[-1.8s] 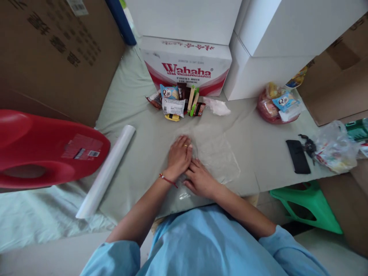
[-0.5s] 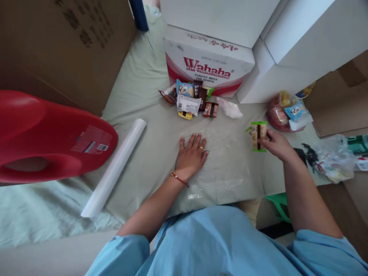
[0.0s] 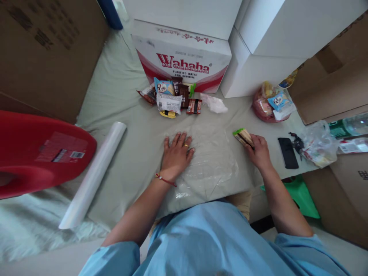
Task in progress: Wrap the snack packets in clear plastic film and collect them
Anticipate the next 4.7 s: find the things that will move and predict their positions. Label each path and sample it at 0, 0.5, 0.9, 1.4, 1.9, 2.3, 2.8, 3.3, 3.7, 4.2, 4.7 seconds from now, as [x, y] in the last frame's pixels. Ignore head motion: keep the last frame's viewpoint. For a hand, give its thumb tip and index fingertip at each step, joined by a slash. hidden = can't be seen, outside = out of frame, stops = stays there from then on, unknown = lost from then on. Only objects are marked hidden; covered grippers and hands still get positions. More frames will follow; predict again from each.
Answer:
green-ended wafer snack packet: [244, 139] [207, 157] [198, 152] [200, 152] [199, 155] [201, 154] [201, 154] [203, 152] [201, 151] [198, 153] [196, 155]
clear plastic film sheet: [206, 164] [206, 164] [206, 164] [206, 164] [206, 164] [202, 164] [199, 152] [204, 147] [202, 145] [203, 153] [201, 155]
left hand: [193, 149]/[192, 138] [181, 141]/[183, 129] [182, 142]/[184, 131] [182, 142]/[184, 132] [181, 145]/[184, 137] [181, 193]/[186, 183] [168, 149]/[168, 149] [194, 162]/[203, 156] [190, 154]/[195, 148] [180, 153]/[183, 150] [176, 158]/[175, 155]
right hand: [247, 144]/[248, 135] [215, 158]/[206, 151] [204, 158]/[193, 145] [205, 156]/[196, 148] [205, 161]/[198, 148] [230, 182]/[225, 175] [224, 138]/[221, 138] [200, 133]/[196, 121] [201, 137]/[196, 137] [206, 158]/[194, 161] [204, 163]/[192, 157]

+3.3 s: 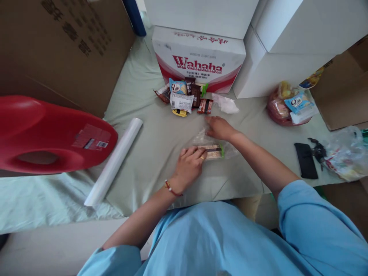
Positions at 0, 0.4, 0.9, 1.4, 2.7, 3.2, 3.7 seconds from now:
green-ended wafer snack packet: [210, 152] [208, 150] [205, 152] [203, 154] [203, 151] stops
clear plastic film sheet: [212, 146] [209, 144] [210, 152] [208, 154] [204, 151] stops
left hand: [200, 160]/[209, 155] [197, 152]/[202, 147] [187, 150]/[191, 147] [183, 155]/[183, 152] [203, 164]/[208, 154] [182, 164]/[188, 165] [182, 160]/[187, 156]
right hand: [209, 132]/[205, 121] [209, 136]/[204, 136] [213, 157]/[201, 159] [211, 162]/[199, 155] [214, 146]/[213, 148] [192, 167]/[197, 149] [198, 157]/[196, 153]

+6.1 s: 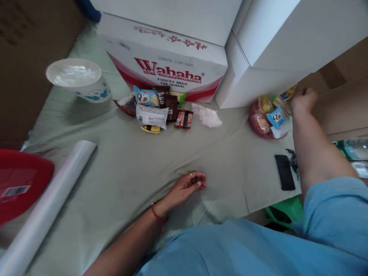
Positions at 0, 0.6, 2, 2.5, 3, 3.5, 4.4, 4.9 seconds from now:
clear plastic film sheet: [209, 117] [226, 128] [194, 171] [198, 170] [203, 167] [198, 165] [204, 230] [190, 178]
left hand: [204, 182]/[207, 179] [195, 180]/[195, 177] [186, 174]/[188, 172] [190, 176]/[186, 167] [182, 171]/[185, 170] [187, 173]/[185, 171] [154, 273]/[145, 257] [149, 202]/[160, 189]
right hand: [302, 87]/[300, 93] [220, 133]/[220, 136] [208, 168]/[207, 161] [205, 170]/[210, 161] [220, 171]/[223, 160] [217, 170]/[219, 168] [247, 255]/[236, 240] [226, 195]/[218, 187]

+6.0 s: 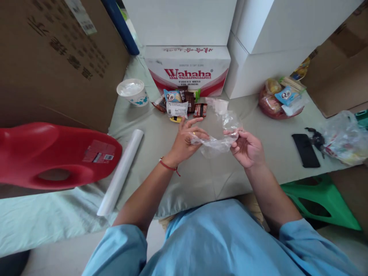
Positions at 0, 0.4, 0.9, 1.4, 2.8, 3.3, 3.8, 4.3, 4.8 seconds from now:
clear plastic film sheet: [219, 138] [203, 151] [196, 168] [205, 167] [209, 156] [209, 162] [208, 160] [207, 164] [207, 164]
left hand: [205, 136]/[207, 132] [188, 176]/[195, 178] [189, 161]/[187, 154] [193, 165]/[190, 149] [189, 166]/[186, 145] [185, 174]/[187, 144] [174, 164]/[183, 143] [189, 152]/[190, 146] [197, 164]/[191, 145]
right hand: [238, 133]/[237, 135] [237, 163]/[235, 162] [200, 166]/[203, 145] [250, 133]/[245, 141] [240, 157]/[237, 151] [208, 213]/[195, 203] [185, 201]/[176, 184] [186, 204]/[176, 189] [202, 141]/[199, 142]

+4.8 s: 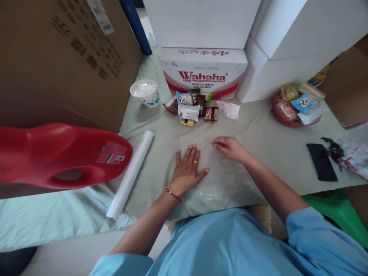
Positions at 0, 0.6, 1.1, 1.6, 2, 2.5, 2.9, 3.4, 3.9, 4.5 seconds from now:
dark brown snack packets: [200, 101] [196, 100] [193, 103] [221, 107] [261, 135] [252, 139] [230, 149] [209, 158] [210, 160] [215, 158]
right hand: [213, 146]/[209, 147] [197, 109]/[201, 109] [196, 110]/[198, 102] [219, 108]/[220, 106] [260, 134]/[265, 133] [253, 146]/[258, 141] [233, 157]/[232, 146] [215, 163]/[212, 155] [216, 164]/[210, 157] [246, 184]/[242, 184]

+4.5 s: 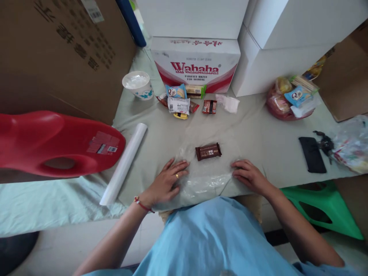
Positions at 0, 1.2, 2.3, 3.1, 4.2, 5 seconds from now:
clear plastic film sheet: [208, 167] [207, 150] [202, 150] [204, 151] [205, 147] [205, 145]
dark brown snack packets: [208, 152] [208, 152] [206, 152] [205, 151] [205, 147] [204, 145]
left hand: [182, 186]/[191, 174] [183, 149]/[183, 154] [185, 147]/[188, 143] [188, 157]/[186, 159] [209, 162]/[212, 161] [189, 156]/[187, 148]
right hand: [237, 175]/[233, 176] [226, 135]/[227, 138] [209, 147]/[210, 149] [209, 160]/[203, 155] [210, 144]/[207, 144] [204, 148]/[200, 144]

